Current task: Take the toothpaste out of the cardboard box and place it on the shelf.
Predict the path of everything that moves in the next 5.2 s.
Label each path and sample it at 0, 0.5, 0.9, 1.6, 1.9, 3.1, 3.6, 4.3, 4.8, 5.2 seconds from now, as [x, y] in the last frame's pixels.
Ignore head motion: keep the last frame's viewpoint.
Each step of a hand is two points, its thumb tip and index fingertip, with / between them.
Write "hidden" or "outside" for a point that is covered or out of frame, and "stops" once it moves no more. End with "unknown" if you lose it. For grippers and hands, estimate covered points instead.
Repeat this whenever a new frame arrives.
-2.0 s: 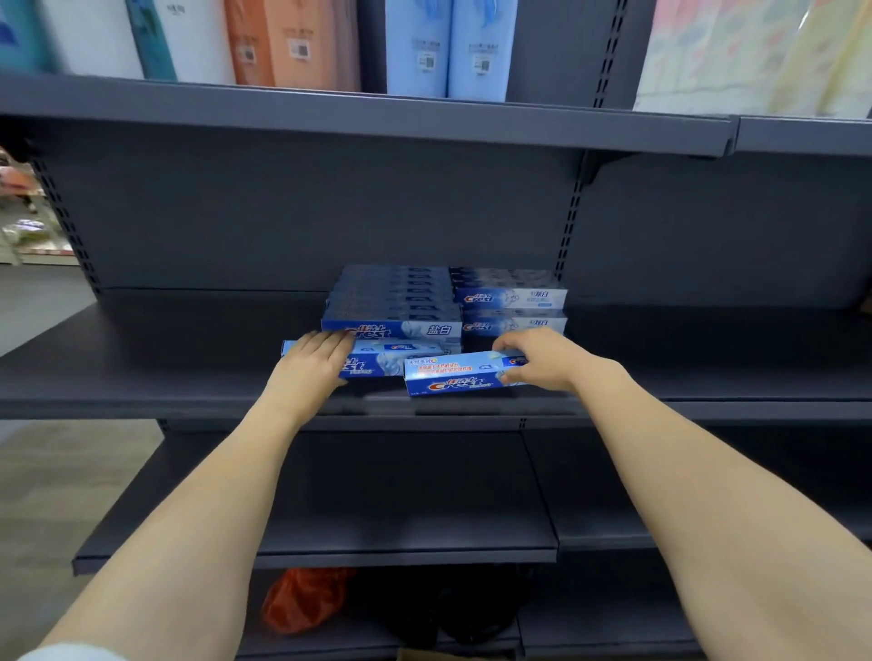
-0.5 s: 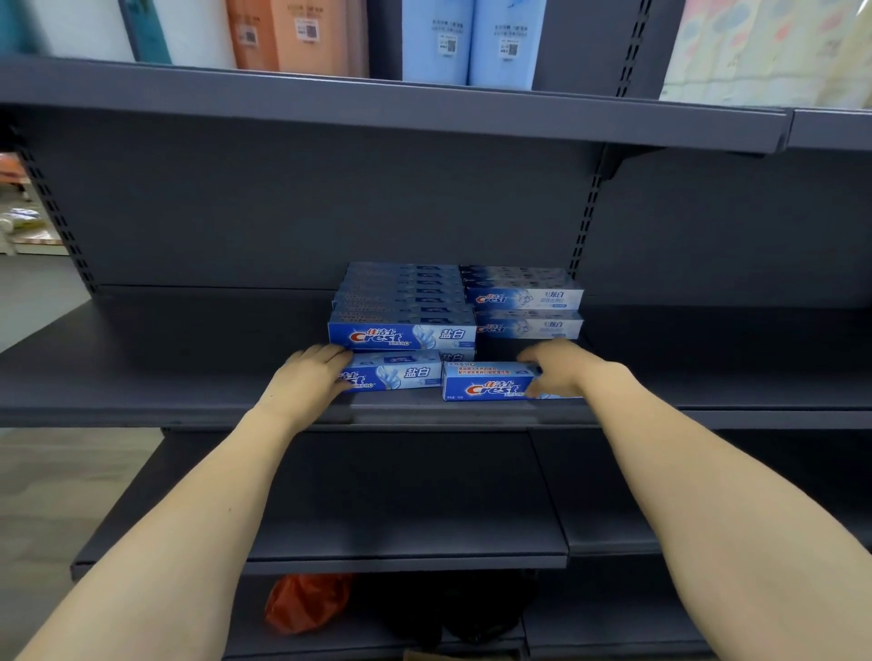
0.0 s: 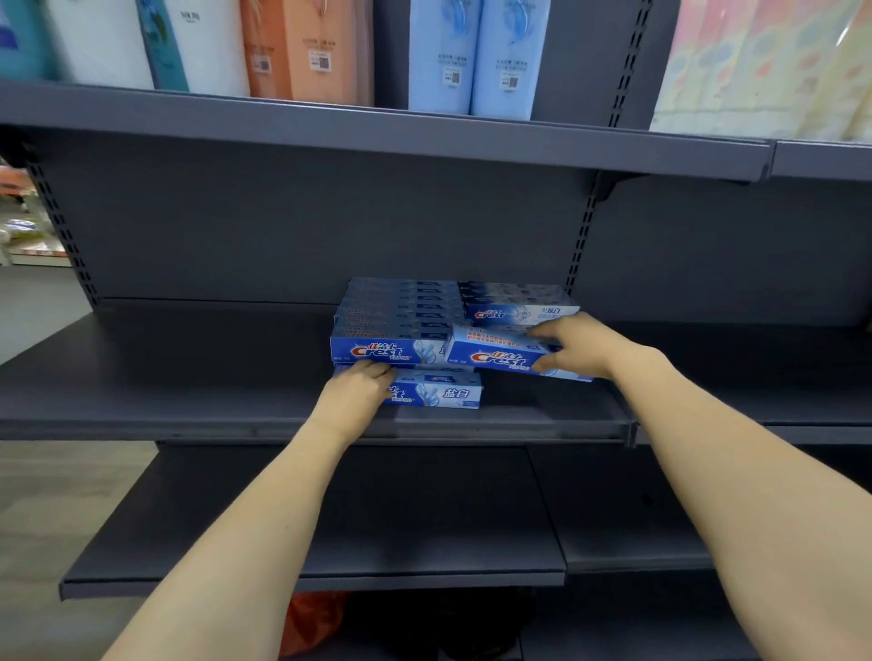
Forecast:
blue Crest toothpaste box: [410, 388] [404, 390] [387, 374] stops
blue Crest toothpaste box: [518, 353] [445, 359] [394, 360] [397, 362] [398, 362] [383, 357] stops
left hand: [370, 423]/[380, 395] [360, 416]/[345, 363] [354, 380]/[322, 322] [379, 419]/[365, 340] [375, 420]/[365, 352] [489, 380]/[470, 300] [478, 382]/[468, 309] [476, 380]/[465, 308] [469, 387]/[457, 306] [466, 378]/[453, 305]
right hand: [531, 363]/[526, 329] [459, 366]/[454, 332] [404, 359]/[404, 334] [431, 423]/[419, 350] [431, 421]/[419, 349] [478, 385]/[493, 329] [473, 374]/[487, 330] [456, 367]/[478, 323] [458, 369]/[480, 327] [461, 370]/[473, 337]

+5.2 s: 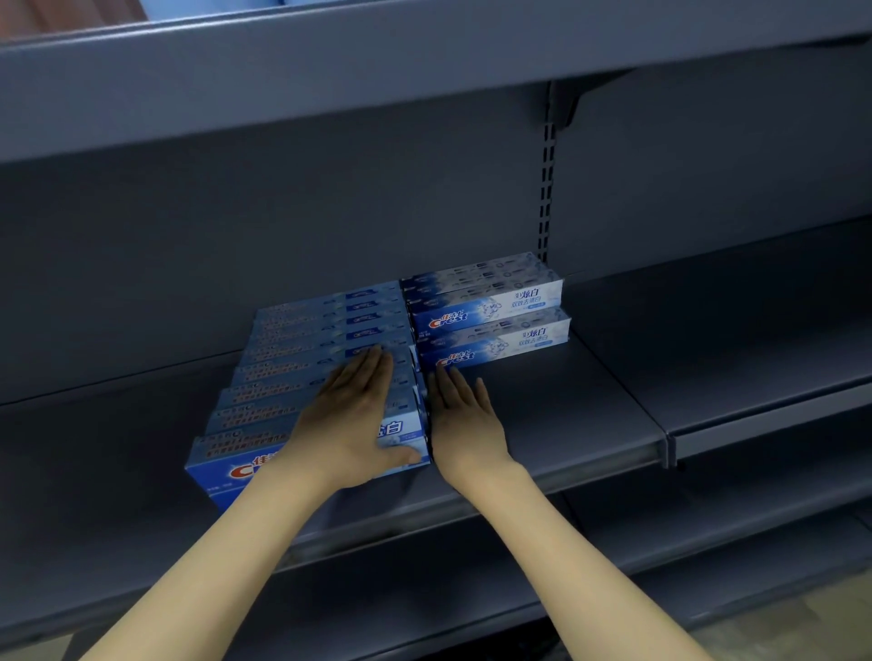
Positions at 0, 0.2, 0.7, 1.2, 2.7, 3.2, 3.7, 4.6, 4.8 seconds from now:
left hand: [430, 439]/[389, 334] [430, 439]/[389, 334] [430, 441]/[388, 333] [236, 495]/[168, 370] [302, 489]/[252, 407] [302, 487]/[253, 405] [287, 478]/[231, 386] [283, 471]/[252, 390] [259, 475]/[260, 391]
right hand: [425, 412]/[431, 360] [426, 412]/[431, 362] [424, 417]/[432, 362] [382, 326]/[392, 273] [221, 483]/[232, 370] [218, 484]/[231, 371] [214, 477]/[230, 372] [224, 475]/[240, 376] [223, 474]/[240, 375]

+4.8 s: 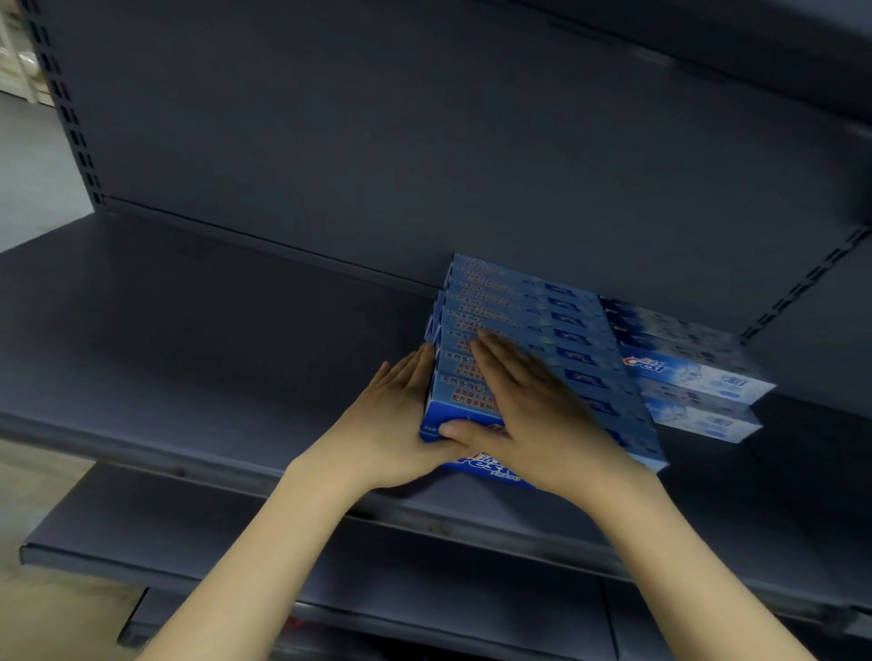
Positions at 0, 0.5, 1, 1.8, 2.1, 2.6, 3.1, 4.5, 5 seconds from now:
left hand: [479, 442]/[466, 345] [525, 456]/[480, 288] [492, 492]/[424, 369] [494, 480]/[457, 380] [491, 477]/[462, 381] [488, 476]/[461, 382] [489, 467]/[465, 354] [497, 483]/[480, 398] [500, 472]/[468, 387]
right hand: [440, 420]/[472, 323] [535, 457]/[590, 320] [594, 507]/[650, 405] [584, 508]/[576, 403] [569, 501]/[574, 403] [567, 502]/[572, 405] [580, 501]/[585, 394] [586, 502]/[606, 375] [570, 501]/[592, 394]

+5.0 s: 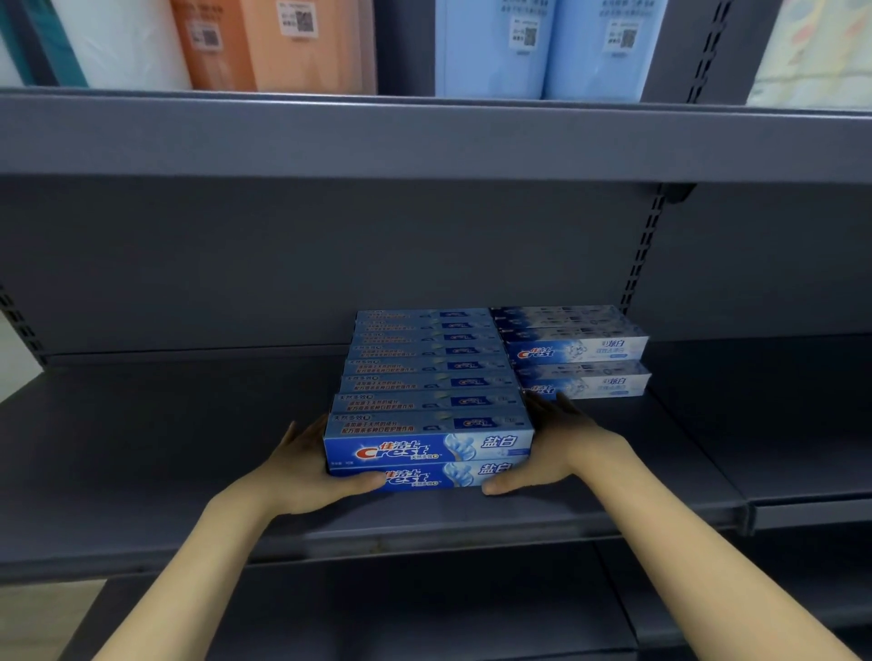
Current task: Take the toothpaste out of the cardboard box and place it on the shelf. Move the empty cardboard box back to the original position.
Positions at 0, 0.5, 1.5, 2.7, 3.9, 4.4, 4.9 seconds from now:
left hand: [385, 478]/[381, 420] [385, 482]/[366, 393] [364, 455]/[311, 345] [573, 381]/[549, 312] [619, 451]/[571, 375] [612, 653]/[551, 554] outside
right hand: [484, 488]/[492, 392] [483, 487]/[502, 383] [515, 494]/[531, 378] [582, 386]/[603, 308] [603, 433]/[644, 359] [604, 610]/[654, 522] outside

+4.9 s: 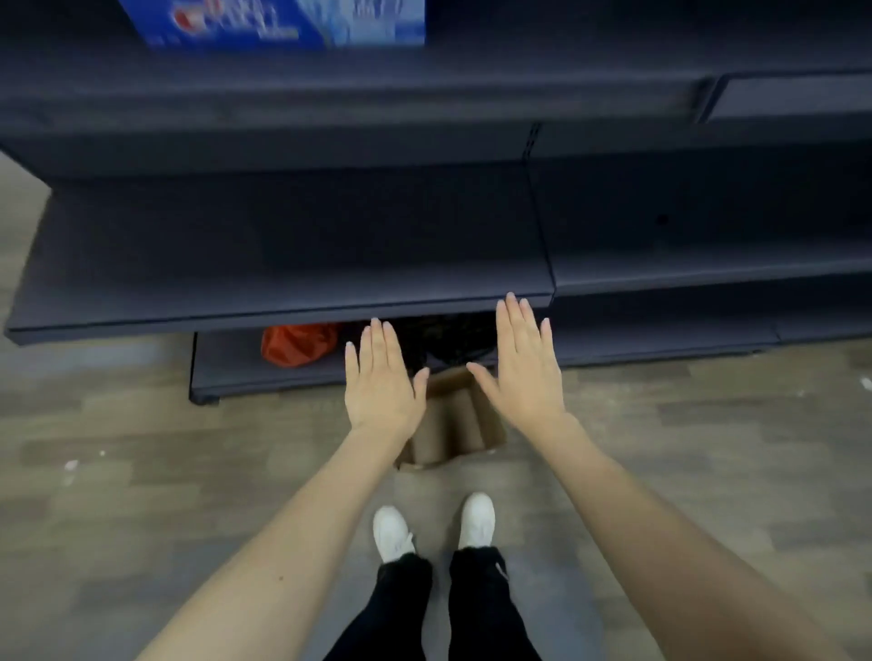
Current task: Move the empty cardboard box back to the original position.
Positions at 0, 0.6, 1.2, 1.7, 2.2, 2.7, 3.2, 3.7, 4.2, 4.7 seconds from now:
small open cardboard box: [448, 420] [448, 420] [423, 409] [248, 489] outside hidden hidden hidden hidden hidden
left hand: [423, 361]/[381, 316] [407, 427]/[376, 411] [396, 439]/[377, 424] [326, 509]/[295, 491] outside outside outside outside outside outside
right hand: [472, 362]/[504, 303] [484, 412]/[499, 377] [487, 424]/[485, 395] [421, 439]/[400, 401] [222, 525]/[169, 499] outside outside outside outside outside

